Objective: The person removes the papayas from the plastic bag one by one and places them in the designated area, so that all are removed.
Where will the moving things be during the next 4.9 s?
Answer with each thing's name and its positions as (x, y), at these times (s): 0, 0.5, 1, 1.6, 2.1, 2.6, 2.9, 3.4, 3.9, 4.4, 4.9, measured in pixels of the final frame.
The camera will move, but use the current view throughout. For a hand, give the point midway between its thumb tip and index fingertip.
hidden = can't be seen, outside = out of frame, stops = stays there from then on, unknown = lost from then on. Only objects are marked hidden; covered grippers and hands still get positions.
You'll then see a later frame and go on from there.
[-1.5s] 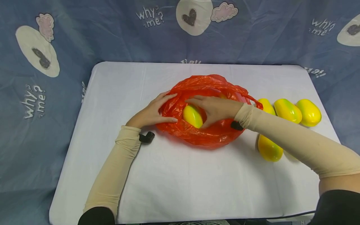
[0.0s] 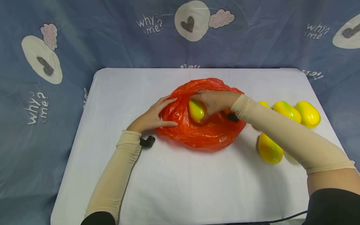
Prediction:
yellow-green papaya: (197, 111) (199, 110) (200, 109) (201, 104) (209, 96) (227, 94) (239, 94) (253, 94) (271, 99) (279, 104) (289, 108)
right hand: (188, 111) (194, 112) (192, 109) (195, 103) (203, 96) (222, 93) (234, 94) (249, 94) (266, 100) (275, 106) (284, 107)

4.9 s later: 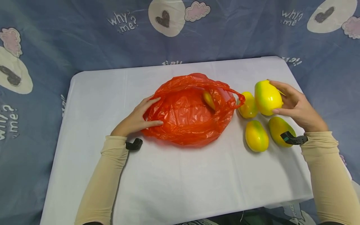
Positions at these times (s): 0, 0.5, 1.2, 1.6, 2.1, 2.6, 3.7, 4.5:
yellow-green papaya: (268, 97) (281, 98) (301, 106) (308, 113) (310, 123) (305, 129) (302, 128) (300, 129)
right hand: (265, 97) (277, 98) (298, 105) (305, 112) (307, 122) (301, 127) stops

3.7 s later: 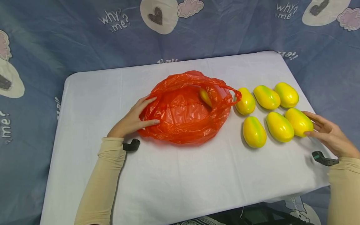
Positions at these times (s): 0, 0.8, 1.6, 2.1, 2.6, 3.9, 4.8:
right hand: (297, 122) (299, 121) (295, 120) (300, 104) (264, 85) (197, 104) (191, 96)

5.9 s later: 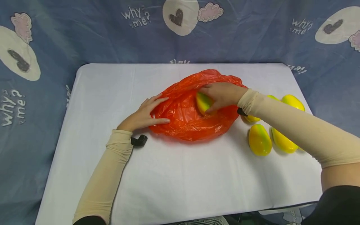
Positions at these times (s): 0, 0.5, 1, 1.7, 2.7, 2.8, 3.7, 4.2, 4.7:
yellow-green papaya: (206, 103) (205, 104) (200, 103) (200, 104) (214, 111) (219, 114) (246, 148) (252, 168) (260, 177)
right hand: (196, 103) (197, 106) (194, 103) (195, 103) (210, 110) (215, 114) (242, 148) (246, 169) (253, 178)

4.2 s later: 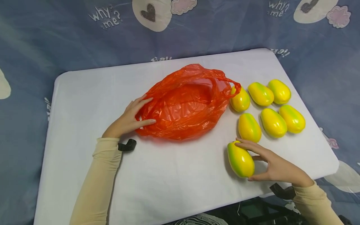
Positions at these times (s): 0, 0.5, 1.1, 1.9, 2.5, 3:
yellow-green papaya: (241, 159) (250, 167) (258, 164) (261, 160) stops
right hand: (236, 161) (243, 169) (252, 166) (254, 162) stops

